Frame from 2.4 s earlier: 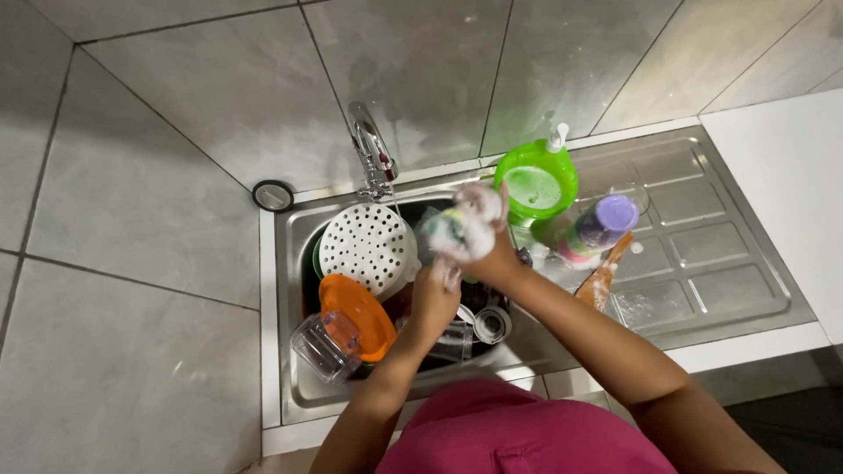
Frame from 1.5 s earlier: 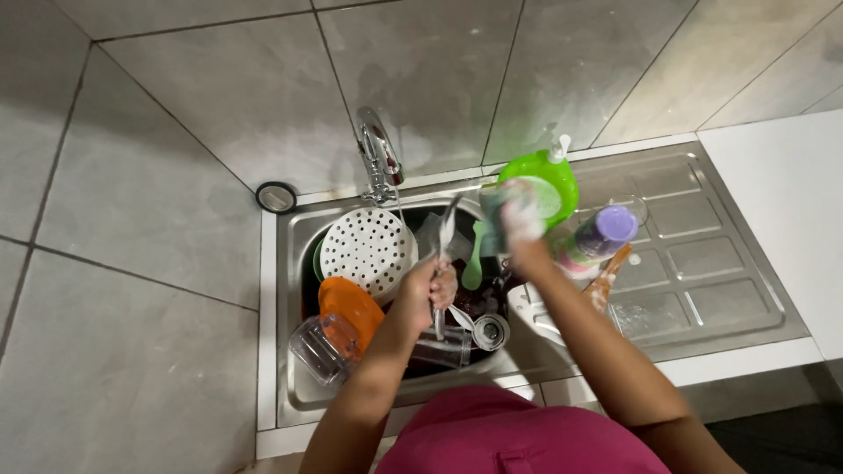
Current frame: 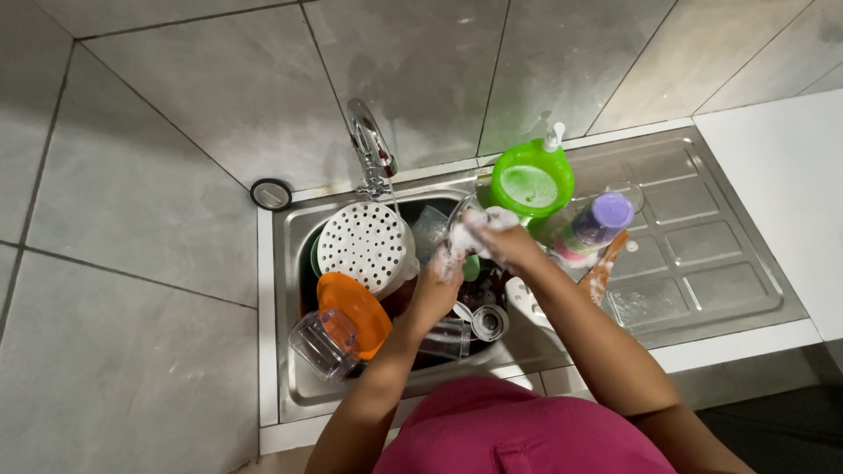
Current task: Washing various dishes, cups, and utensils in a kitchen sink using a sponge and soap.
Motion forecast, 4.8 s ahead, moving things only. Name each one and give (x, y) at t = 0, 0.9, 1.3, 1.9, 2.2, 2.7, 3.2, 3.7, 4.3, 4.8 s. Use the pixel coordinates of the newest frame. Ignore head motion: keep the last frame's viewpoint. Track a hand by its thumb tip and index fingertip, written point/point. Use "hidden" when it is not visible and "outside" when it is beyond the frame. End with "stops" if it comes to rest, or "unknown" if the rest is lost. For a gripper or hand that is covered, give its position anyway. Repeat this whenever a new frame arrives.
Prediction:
yellow and green sponge: (477, 229) (477, 205) (484, 228) (524, 233) (544, 244) (686, 241) (619, 264) (562, 228) (528, 188) (534, 211)
metal spoon: (453, 237) (458, 243) (472, 253) (516, 251) (555, 241) (676, 209) (627, 239) (661, 237) stops
light green plastic spoon: (472, 266) (472, 266) (472, 266) (472, 266) (472, 266) (472, 266) (472, 266) (511, 208) (660, 209) (609, 170)
left hand: (461, 253)/(463, 256) (450, 240)/(457, 271) (456, 251)/(446, 238) (512, 232)/(520, 221) (526, 203)/(533, 186) (503, 227)/(504, 229) (456, 238)/(450, 238) (474, 240)/(463, 235) (527, 233)/(536, 247) (497, 208)/(516, 212)
right hand: (470, 220)/(477, 225) (460, 232)/(467, 243) (471, 240)/(472, 238) (514, 253)/(517, 232) (536, 268)/(533, 250) (672, 241)/(667, 249) (614, 270)/(621, 263) (560, 245)/(558, 215) (528, 196)/(517, 173) (529, 206)/(516, 199)

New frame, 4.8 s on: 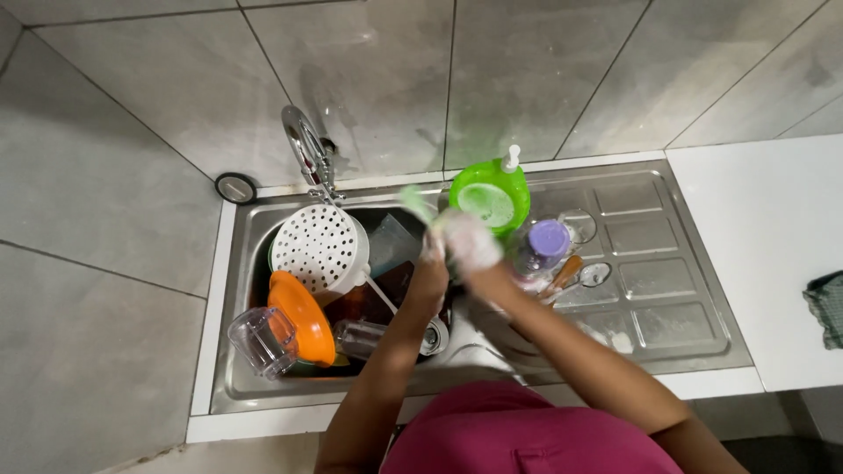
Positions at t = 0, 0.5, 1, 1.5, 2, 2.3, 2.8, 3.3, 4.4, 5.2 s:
yellow and green sponge: (461, 240) (474, 244) (466, 229) (461, 233) (469, 240) (472, 242) (496, 221) (524, 227) (540, 281) (458, 252)
light green plastic spoon: (431, 221) (414, 232) (396, 240) (429, 236) (434, 230) (441, 226) (444, 235) (513, 262) (482, 295) (460, 292)
clear plastic blender jar: (265, 342) (265, 342) (265, 342) (265, 342) (265, 342) (265, 342) (265, 342) (265, 342) (265, 342) (249, 311)
left hand: (433, 232)/(454, 238) (446, 235)/(449, 230) (381, 224)/(401, 215) (426, 208)/(451, 212) (439, 218)/(450, 212) (452, 232)/(466, 230) (450, 254)/(459, 249) (485, 277)/(491, 283) (337, 288)/(319, 276) (255, 313)/(237, 309)
right hand: (457, 235)/(445, 226) (462, 247)/(464, 234) (478, 243)/(476, 226) (471, 254)/(483, 230) (463, 265)/(456, 236) (472, 260)/(468, 247) (499, 230)/(492, 237) (513, 249)/(517, 229) (529, 293)/(541, 271) (449, 266)/(456, 234)

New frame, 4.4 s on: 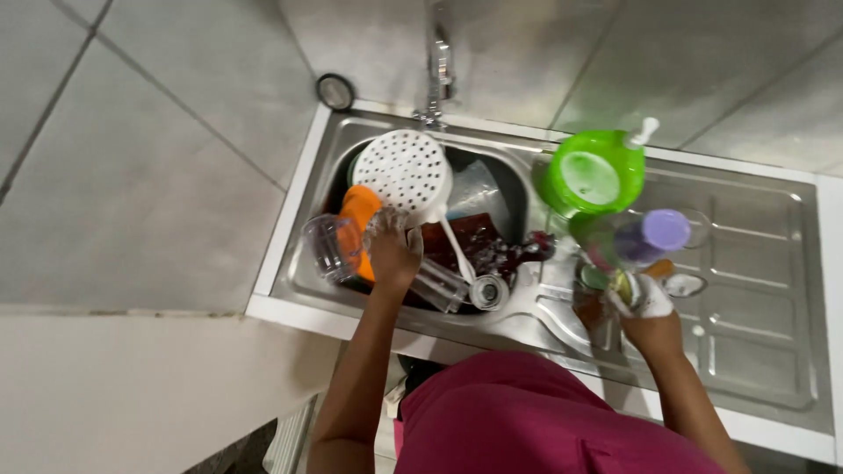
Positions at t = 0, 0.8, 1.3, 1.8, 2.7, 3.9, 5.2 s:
yellow and green sponge: (624, 286) (549, 231) (576, 166) (578, 173) (489, 198) (529, 241) (550, 189)
light green plastic spoon: (599, 280) (691, 308) stops
clear plastic blender jar: (332, 248) (334, 226) (457, 148) (428, 149) (489, 196) (500, 234) (508, 219)
left hand: (417, 229)/(402, 213) (333, 229)/(318, 220) (436, 133)/(439, 128) (396, 154)/(410, 141) (468, 190)/(475, 184) (475, 211)/(480, 207) (523, 231)/(522, 194)
right hand: (609, 294)/(628, 276) (535, 242)/(552, 212) (569, 175)/(594, 147) (573, 180)/(586, 165) (480, 206)/(481, 179) (545, 233)/(514, 223) (524, 205)/(543, 174)

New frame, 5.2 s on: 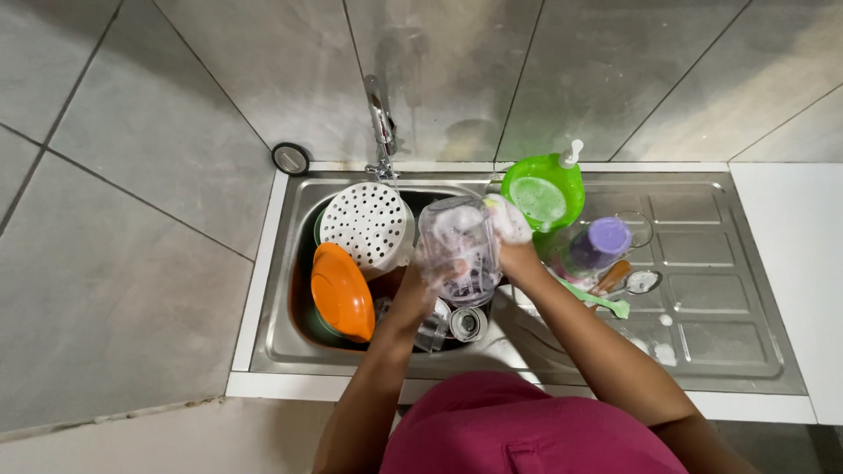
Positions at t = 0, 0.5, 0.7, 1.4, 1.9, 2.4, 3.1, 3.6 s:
yellow and green sponge: (497, 211) (500, 202) (477, 207) (474, 220) (495, 232) (497, 224) (514, 230) (495, 233)
clear plastic blender jar: (458, 248) (453, 250) (444, 243) (460, 258) (473, 260) (467, 255) (457, 246) (470, 264)
left hand: (474, 256)/(468, 221) (463, 273)/(449, 230) (466, 266)/(444, 223) (488, 287)/(454, 225) (490, 291)/(457, 226) (493, 290)/(455, 227) (472, 269)/(437, 213) (470, 265)/(463, 240)
right hand: (476, 230)/(487, 198) (512, 188)/(492, 197) (477, 208)/(467, 216) (455, 239)/(447, 222) (478, 236)/(471, 226) (507, 221)/(483, 218) (495, 235)/(497, 225) (473, 259)/(484, 222)

